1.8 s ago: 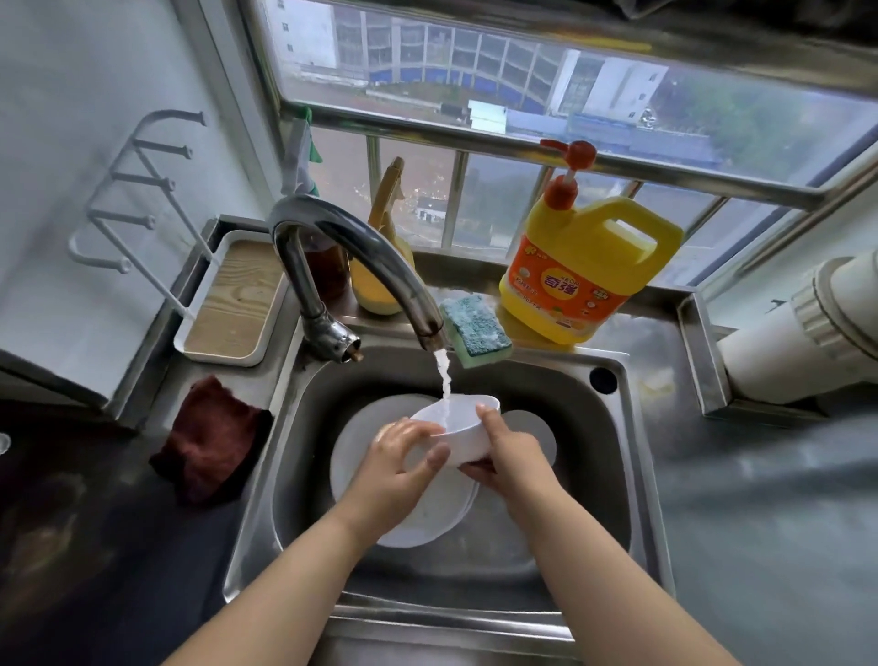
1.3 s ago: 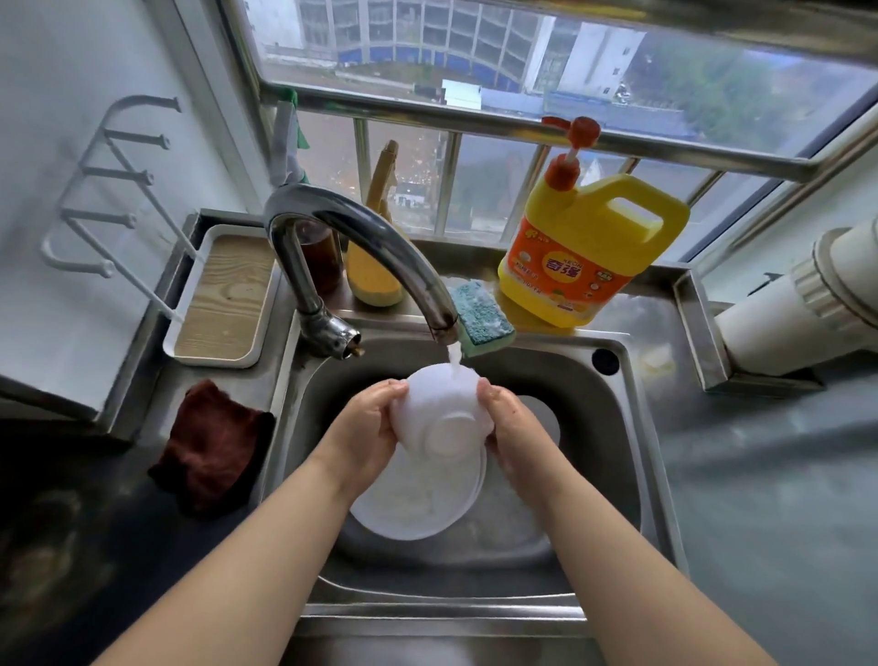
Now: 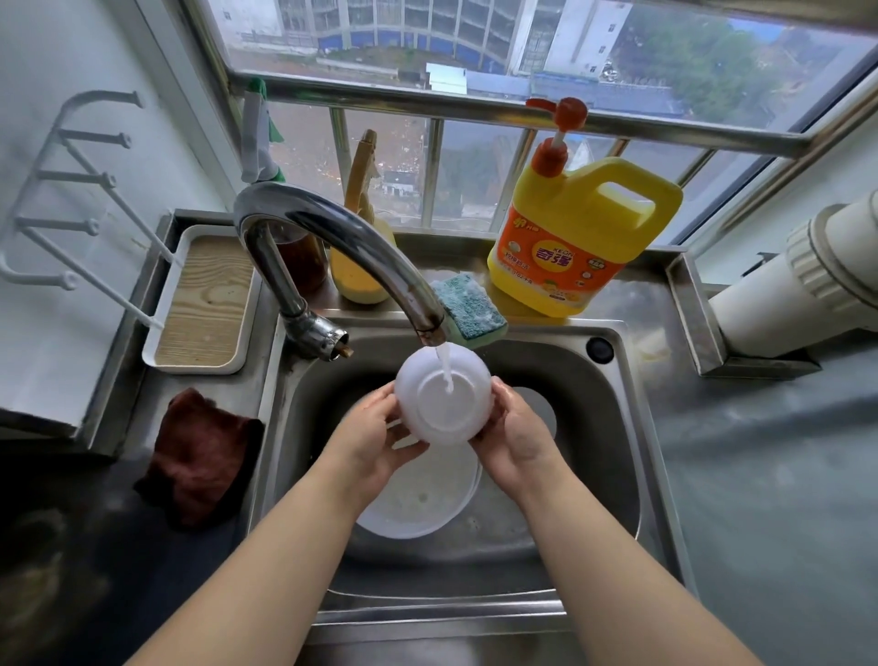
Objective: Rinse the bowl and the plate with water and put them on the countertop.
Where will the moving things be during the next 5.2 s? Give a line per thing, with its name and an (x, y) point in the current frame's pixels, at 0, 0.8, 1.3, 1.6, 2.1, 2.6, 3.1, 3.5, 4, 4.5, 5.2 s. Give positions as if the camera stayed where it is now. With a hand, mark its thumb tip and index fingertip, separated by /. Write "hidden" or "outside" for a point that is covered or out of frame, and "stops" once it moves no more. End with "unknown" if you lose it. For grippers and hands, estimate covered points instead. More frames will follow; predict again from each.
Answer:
small white bowl: (443, 394) (441, 413) (437, 410) (442, 406) (441, 411) (441, 407) (442, 394) (437, 393) (445, 405) (426, 409) (492, 431)
left hand: (409, 390)/(428, 378) (406, 426)/(418, 414) (400, 427)/(423, 391) (413, 429)/(430, 397) (415, 430)/(432, 394) (404, 409)/(423, 401) (403, 385)/(404, 378) (403, 406)/(401, 377) (418, 432)/(429, 385) (421, 397)/(398, 364) (465, 451)/(472, 439)
right hand: (487, 381)/(462, 378) (474, 463)/(477, 447) (469, 465)/(475, 449) (459, 459)/(470, 445) (471, 448)/(480, 444) (454, 465)/(469, 441) (481, 384)/(456, 387) (478, 357)/(444, 365) (445, 469)/(464, 419) (455, 430)/(445, 422) (482, 460)/(526, 386)

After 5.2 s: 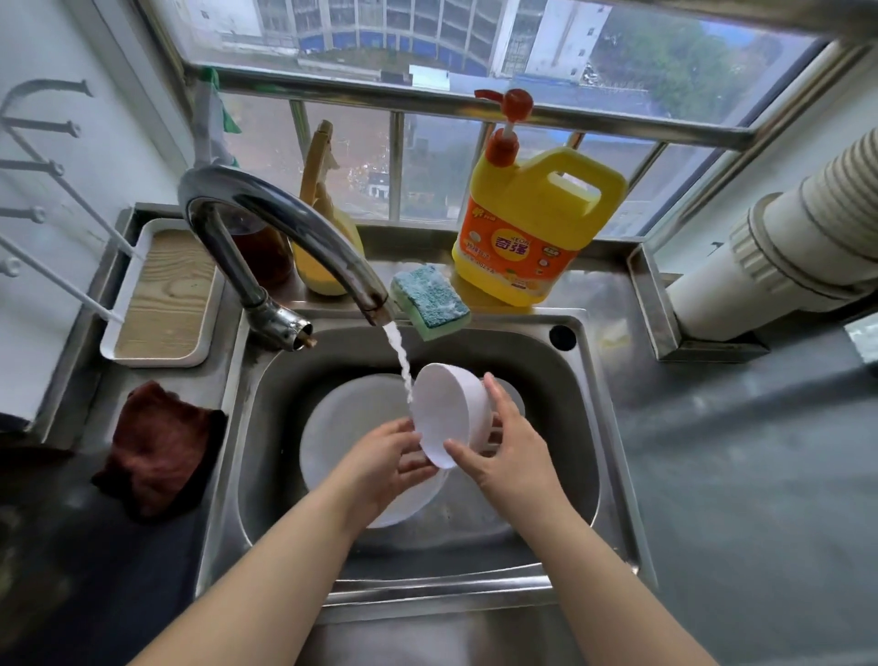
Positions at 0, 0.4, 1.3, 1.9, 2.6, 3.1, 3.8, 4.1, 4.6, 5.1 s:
small white bowl: (451, 415) (409, 376) (504, 417) (646, 390) (678, 409) stops
small white bowl: (494, 409) (494, 409) (494, 409) (494, 409) (494, 409) (490, 410) (425, 385) (403, 389) (410, 418) (406, 410)
left hand: (428, 436)/(435, 425) (373, 400)/(374, 367) (403, 461)/(408, 451) (479, 447)/(485, 440) (476, 444)/(479, 436) (387, 445)/(389, 436) (395, 408)/(378, 388) (375, 409)/(379, 384) (369, 392)/(401, 416) (359, 381)/(381, 398)
right hand: (441, 442)/(485, 371) (400, 418)/(430, 355) (475, 435)/(516, 408) (673, 406)/(652, 425) (664, 405)/(669, 401) (502, 428)/(499, 448) (446, 427)/(427, 425) (442, 399)/(427, 410) (445, 381)/(432, 390) (448, 359)/(419, 396)

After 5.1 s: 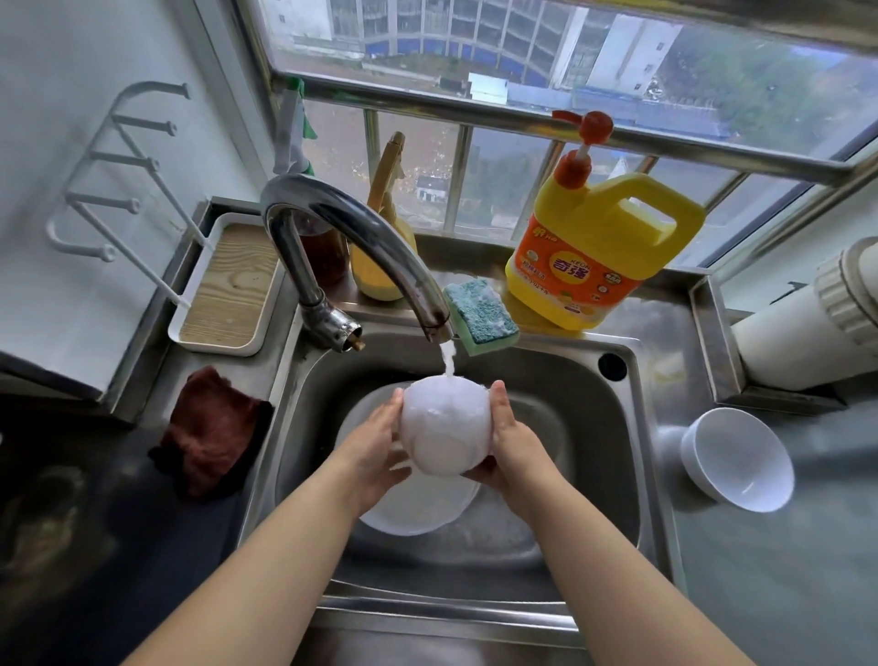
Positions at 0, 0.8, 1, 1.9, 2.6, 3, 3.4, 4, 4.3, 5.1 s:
small white bowl: (446, 424) (429, 386) (429, 404) (430, 387) (445, 416) (453, 409) (442, 410) (439, 401) (447, 394) (447, 397)
left hand: (402, 389)/(421, 408) (385, 365)/(394, 362) (385, 369)/(406, 372) (390, 361)/(406, 367) (437, 419)/(440, 409) (425, 437)/(425, 401) (412, 439)/(425, 398) (419, 442)/(418, 392) (430, 431)/(416, 384) (403, 396)/(415, 378)
right hand: (494, 379)/(460, 411) (473, 360)/(443, 385) (472, 379)/(445, 407) (475, 358)/(456, 391) (453, 471)/(462, 463) (461, 480)/(480, 473) (455, 476)/(484, 468) (460, 463)/(459, 449) (450, 461)/(458, 462) (485, 376)/(459, 373)

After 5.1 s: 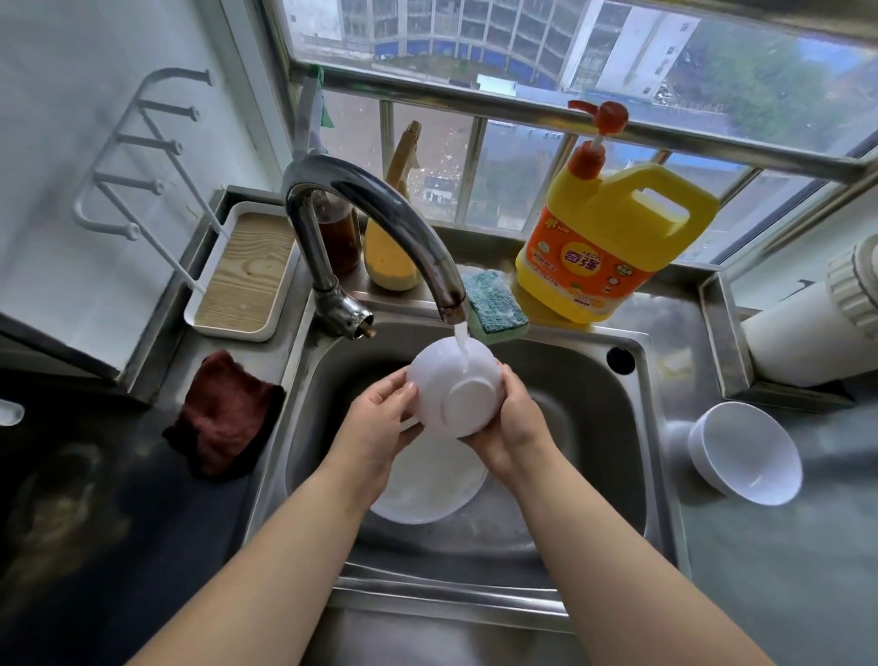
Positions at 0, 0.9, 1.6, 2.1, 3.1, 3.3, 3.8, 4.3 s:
small white bowl: (456, 387) (467, 399) (544, 471) (745, 427) (749, 456) stops
large white plate: (418, 450) (418, 450) (418, 450) (418, 450) (418, 450) (418, 450) (429, 447) (448, 456)
left hand: (414, 382)/(425, 365) (444, 398)/(464, 403) (512, 440)/(527, 442) (543, 453)/(556, 455) (389, 455)/(397, 450) (373, 459)/(383, 450) (370, 466)/(378, 455) (367, 467)/(376, 463)
right hand: (495, 364)/(469, 362) (472, 424)/(474, 424) (604, 487)/(574, 475) (776, 478)/(766, 487) (483, 469)/(500, 456) (460, 457)/(501, 453) (475, 462)/(496, 465) (495, 465)/(510, 453)

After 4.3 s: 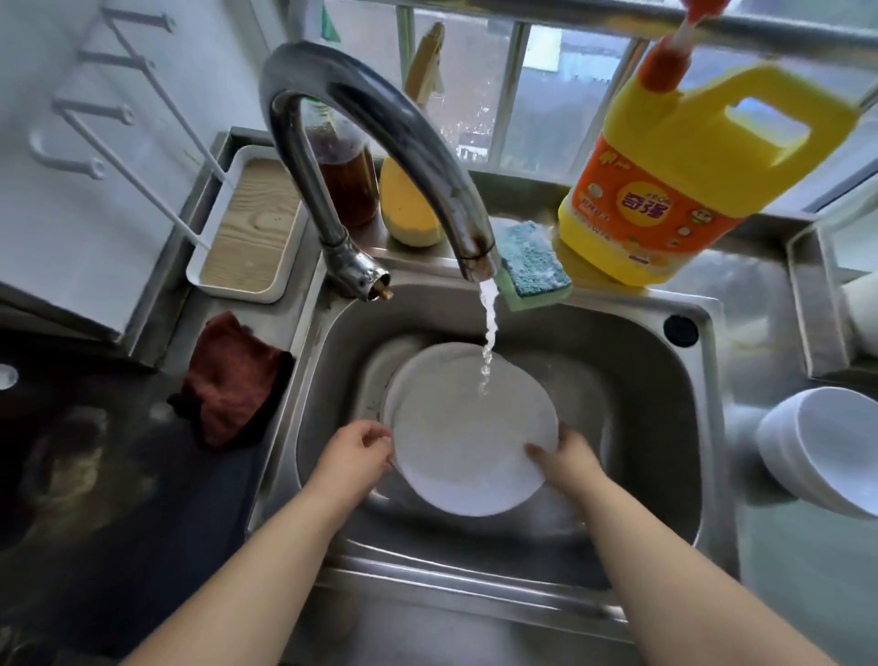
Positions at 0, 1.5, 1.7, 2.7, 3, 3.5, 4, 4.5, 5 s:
large white plate: (473, 433) (488, 366) (482, 349) (520, 433) (449, 426) (464, 374) (504, 426) (512, 403) (495, 420)
left hand: (385, 440)/(395, 436) (398, 389)/(404, 381) (391, 383)/(395, 374) (416, 435)/(428, 429) (362, 430)/(367, 424) (362, 429)/(369, 413) (405, 346)/(432, 380) (421, 397)/(435, 382) (417, 406)/(428, 382)
right hand: (526, 443)/(542, 430) (518, 429)/(511, 420) (520, 412)/(511, 403) (604, 473)/(591, 463) (538, 462)/(518, 461) (554, 426)/(550, 408) (602, 463)/(579, 425) (625, 472)/(636, 404) (571, 476)/(550, 467)

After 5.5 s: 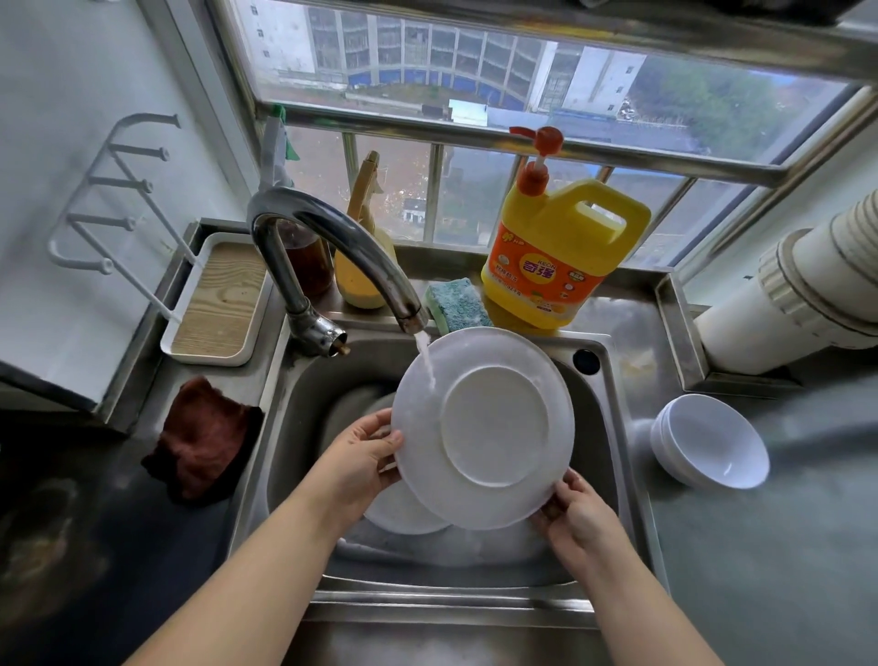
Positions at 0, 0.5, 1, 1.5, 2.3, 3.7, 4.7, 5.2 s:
large white plate: (483, 427) (512, 412) (497, 441) (419, 443) (426, 404) (439, 429) (505, 445) (607, 435)
left hand: (404, 432)/(416, 413) (421, 427)/(438, 408) (404, 457)/(421, 438) (334, 479)/(344, 462) (353, 458)/(360, 427) (381, 441)/(400, 432) (399, 480)/(399, 472) (446, 470)/(457, 465)
right hand: (553, 480)/(542, 462) (591, 462)/(586, 447) (579, 487)/(572, 468) (511, 466)/(493, 453) (518, 422)/(502, 408) (535, 422)/(508, 446) (547, 495)/(549, 466) (637, 516)/(654, 491)

